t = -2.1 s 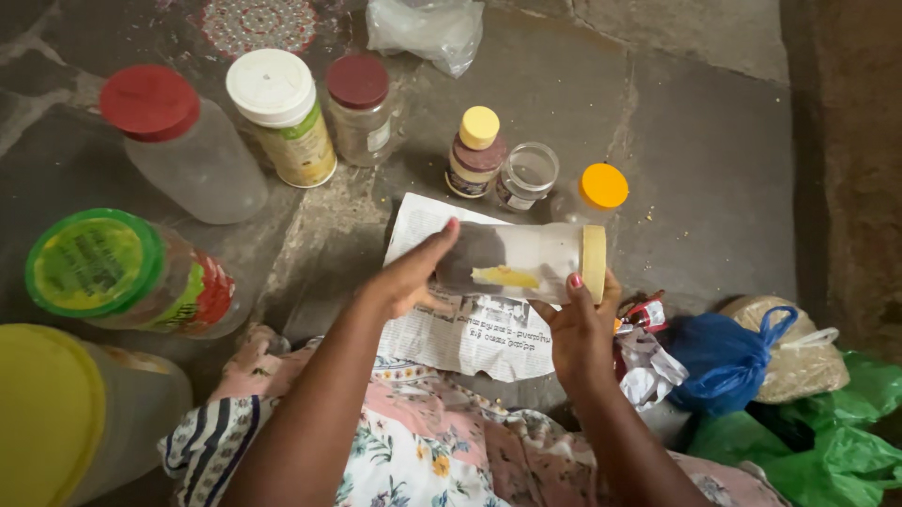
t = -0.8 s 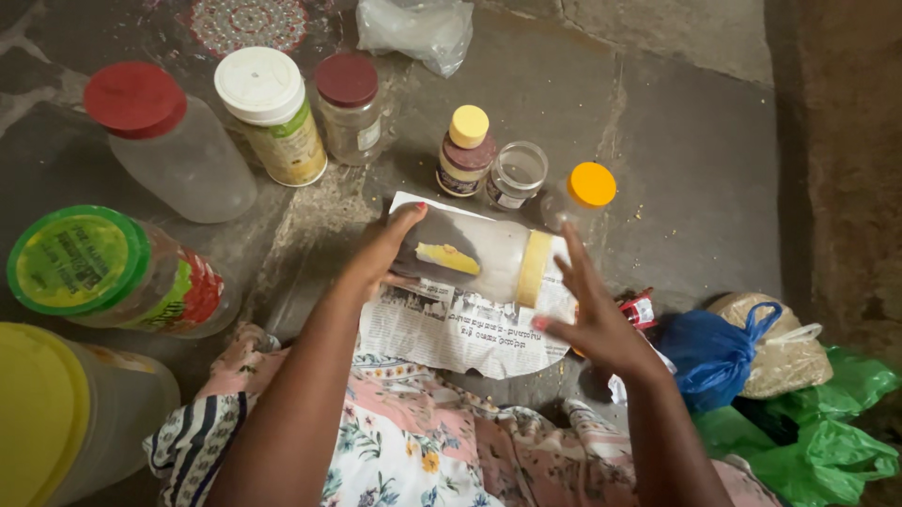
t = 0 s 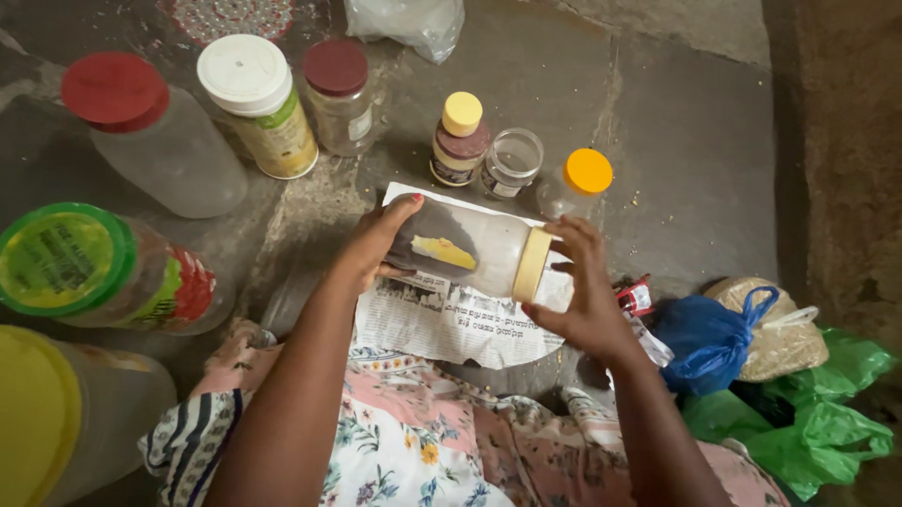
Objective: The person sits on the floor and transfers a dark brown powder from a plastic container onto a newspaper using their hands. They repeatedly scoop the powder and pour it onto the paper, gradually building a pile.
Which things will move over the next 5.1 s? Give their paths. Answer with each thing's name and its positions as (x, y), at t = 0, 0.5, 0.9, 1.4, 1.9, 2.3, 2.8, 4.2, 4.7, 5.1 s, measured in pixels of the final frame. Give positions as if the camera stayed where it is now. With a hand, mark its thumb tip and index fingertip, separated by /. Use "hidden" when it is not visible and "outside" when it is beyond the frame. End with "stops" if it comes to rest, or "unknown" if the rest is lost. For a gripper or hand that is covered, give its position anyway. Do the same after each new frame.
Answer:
clear plastic jar with torn yellow label: (458, 246) (451, 242) (455, 250) (445, 248) (447, 257) (448, 239) (446, 236) (469, 287) (432, 229) (427, 222)
cream jar lid: (531, 265) (521, 257) (530, 268) (515, 269) (523, 279) (602, 278) (599, 291) stops
dark brown powder: (430, 235) (422, 232) (428, 238) (419, 237) (420, 243) (419, 228) (416, 225) (441, 268) (518, 262) (507, 276)
left hand: (416, 202)/(415, 210) (407, 201)/(401, 208) (415, 205)/(408, 212) (403, 198)/(401, 211) (408, 205)/(403, 217) (391, 191)/(393, 206) (394, 188)/(395, 201) (435, 225)/(433, 236) (378, 184)/(376, 196) (368, 176)/(366, 191)
right hand: (525, 308)/(551, 227) (537, 265)/(568, 231) (509, 302)/(536, 229) (513, 311)/(506, 255) (507, 316)/(524, 245) (594, 310)/(611, 241) (591, 264)/(605, 232) (488, 285)/(464, 279) (534, 284)/(511, 250) (521, 296)/(497, 268)

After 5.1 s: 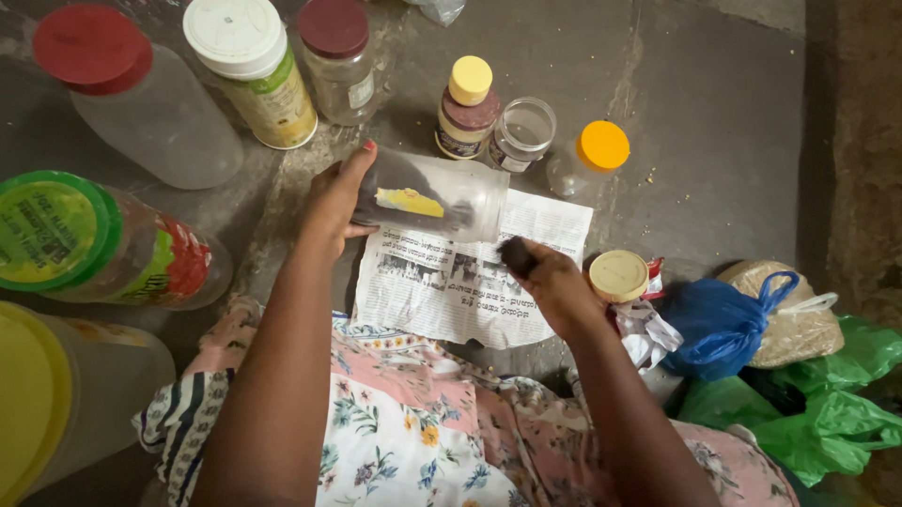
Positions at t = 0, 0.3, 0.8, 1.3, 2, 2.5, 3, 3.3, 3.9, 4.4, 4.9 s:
clear plastic jar with torn yellow label: (433, 197) (435, 200) (440, 210) (474, 253) (502, 274) (517, 291) (511, 295) (504, 300) (500, 295) (490, 283) (440, 211)
dark brown powder: (516, 256) (480, 275) stops
left hand: (370, 147)/(368, 162) (374, 150)/(368, 163) (384, 159)/(381, 175) (436, 191)/(433, 201) (480, 249)/(448, 208) (482, 331)/(526, 242) (466, 325)/(514, 251) (461, 333)/(513, 259) (462, 328)/(509, 250) (457, 316)/(498, 242) (414, 261)/(408, 169)
right hand: (530, 278)/(506, 247) (520, 277)/(507, 240) (538, 252)/(522, 226) (495, 276)/(484, 248) (483, 295)/(474, 257) (502, 312)/(483, 295) (489, 320)/(478, 298) (481, 322)/(472, 292) (497, 275)/(476, 272) (505, 297)/(483, 267) (539, 271)/(514, 227)

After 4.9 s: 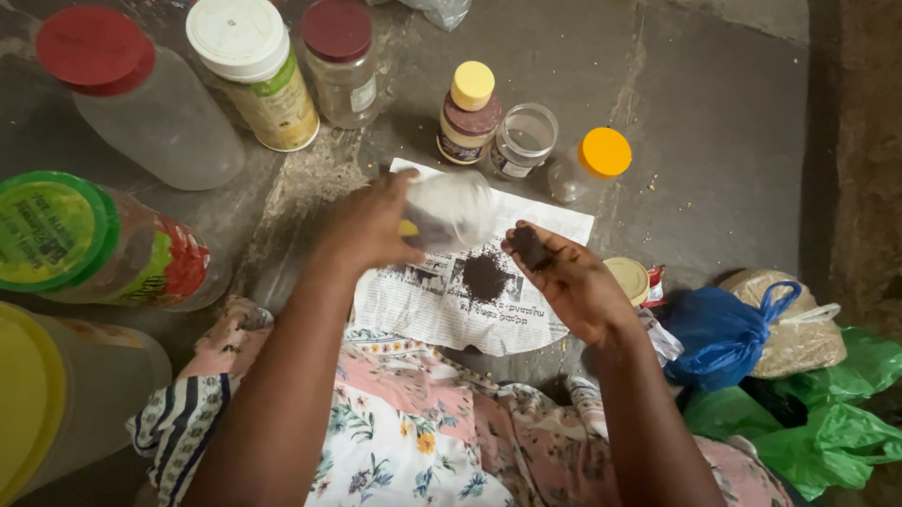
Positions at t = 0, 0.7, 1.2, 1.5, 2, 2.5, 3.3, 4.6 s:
clear plastic jar with torn yellow label: (444, 213) (473, 211) (498, 214) (495, 218) (467, 214) (456, 248) (480, 275) (447, 217)
left hand: (418, 263)/(413, 171) (467, 264)/(446, 186) (506, 273)/(487, 159) (496, 282)/(483, 156) (460, 261)/(463, 168) (463, 299)/(516, 233) (476, 328)/(545, 280) (443, 264)/(457, 175)
right hand: (543, 275)/(519, 230) (477, 287)/(503, 224) (487, 276)/(492, 243) (488, 272)/(506, 217) (537, 258)/(528, 210) (499, 291)/(486, 282) (483, 301)/(475, 280) (518, 283)/(501, 249)

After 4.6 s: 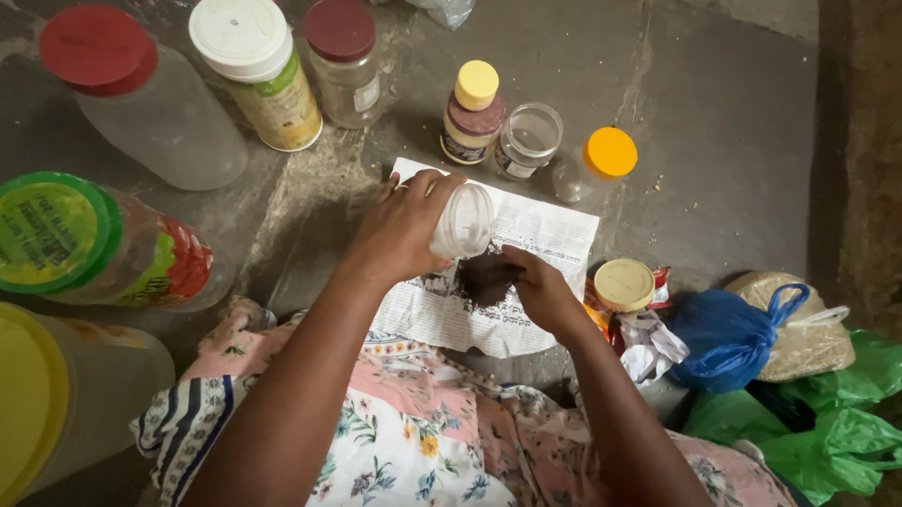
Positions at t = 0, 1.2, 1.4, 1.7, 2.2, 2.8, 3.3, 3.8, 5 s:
clear plastic jar with torn yellow label: (448, 220) (464, 262) (480, 278) (482, 281) (480, 278) (461, 261) (445, 222) (448, 232) (479, 282)
left hand: (444, 267)/(459, 177) (473, 317)/(525, 246) (477, 330)/(544, 271) (482, 340)/(551, 281) (480, 320)/(547, 268) (477, 315)/(523, 242) (449, 269)/(462, 179) (452, 278)/(473, 193) (477, 334)/(545, 276)
right hand: (519, 285)/(503, 251) (501, 298)/(490, 284) (500, 307)/(484, 283) (488, 320)/(476, 296) (490, 280)/(475, 272) (507, 290)/(489, 271) (528, 271)/(511, 237) (537, 281)/(519, 240) (483, 309)/(472, 290)

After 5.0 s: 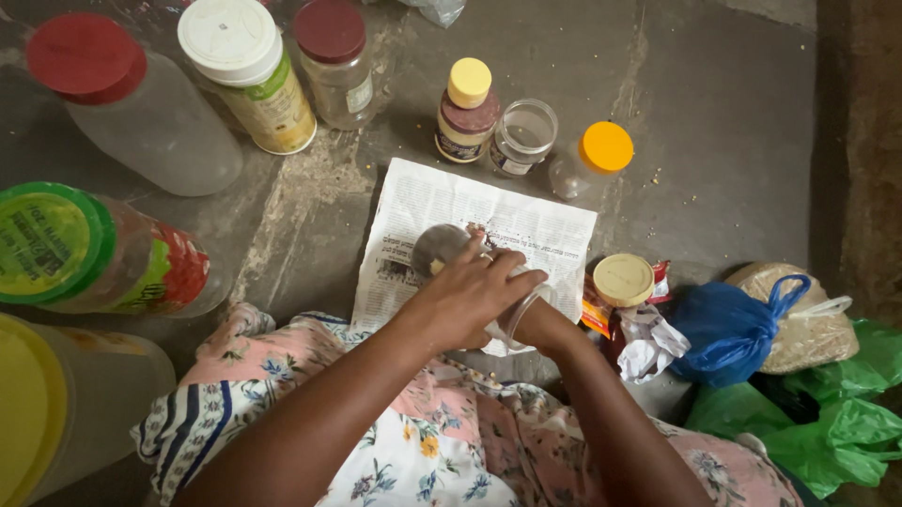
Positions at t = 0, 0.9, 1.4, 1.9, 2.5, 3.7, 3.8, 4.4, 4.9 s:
clear plastic jar with torn yellow label: (476, 282) (478, 274) (456, 256) (437, 224) (444, 226) (479, 283) (479, 282) (482, 279) (472, 264)
left hand: (475, 334)/(543, 274) (477, 324)/(541, 261) (471, 310)/(516, 233) (442, 267)/(457, 180) (450, 272)/(467, 185) (481, 340)/(545, 273) (480, 342)/(547, 275) (480, 325)/(548, 270) (479, 314)/(535, 246)
right hand: (481, 308)/(471, 290) (488, 286)/(476, 265) (503, 282)/(485, 266) (537, 261)/(513, 224) (544, 266)/(523, 225) (485, 317)/(475, 296) (484, 318)/(474, 297) (491, 278)/(479, 268) (501, 283)/(485, 265)

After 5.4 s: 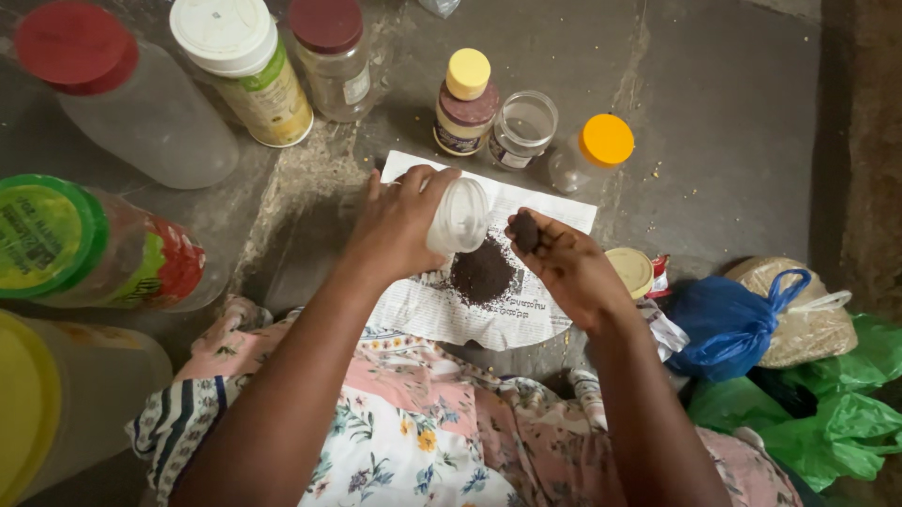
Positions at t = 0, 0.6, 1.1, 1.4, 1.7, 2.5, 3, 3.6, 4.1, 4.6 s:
clear plastic jar with torn yellow label: (437, 215) (443, 224) (451, 249) (475, 271) (484, 277) (477, 275) (450, 242) (442, 223) (445, 227) (447, 229)
left hand: (440, 262)/(452, 170) (451, 272)/(469, 182) (469, 298)/(513, 224) (479, 326)/(539, 254) (482, 334)/(552, 273) (477, 327)/(542, 263) (459, 289)/(495, 209) (449, 272)/(466, 182) (452, 275)/(471, 188) (452, 278)/(473, 190)
right hand: (539, 252)/(519, 214) (541, 270)/(520, 228) (502, 283)/(493, 276) (495, 299)/(480, 273) (488, 328)/(479, 295) (487, 298)/(473, 276) (516, 274)/(490, 234) (532, 262)/(519, 230) (537, 240)/(540, 215) (534, 242)/(540, 230)

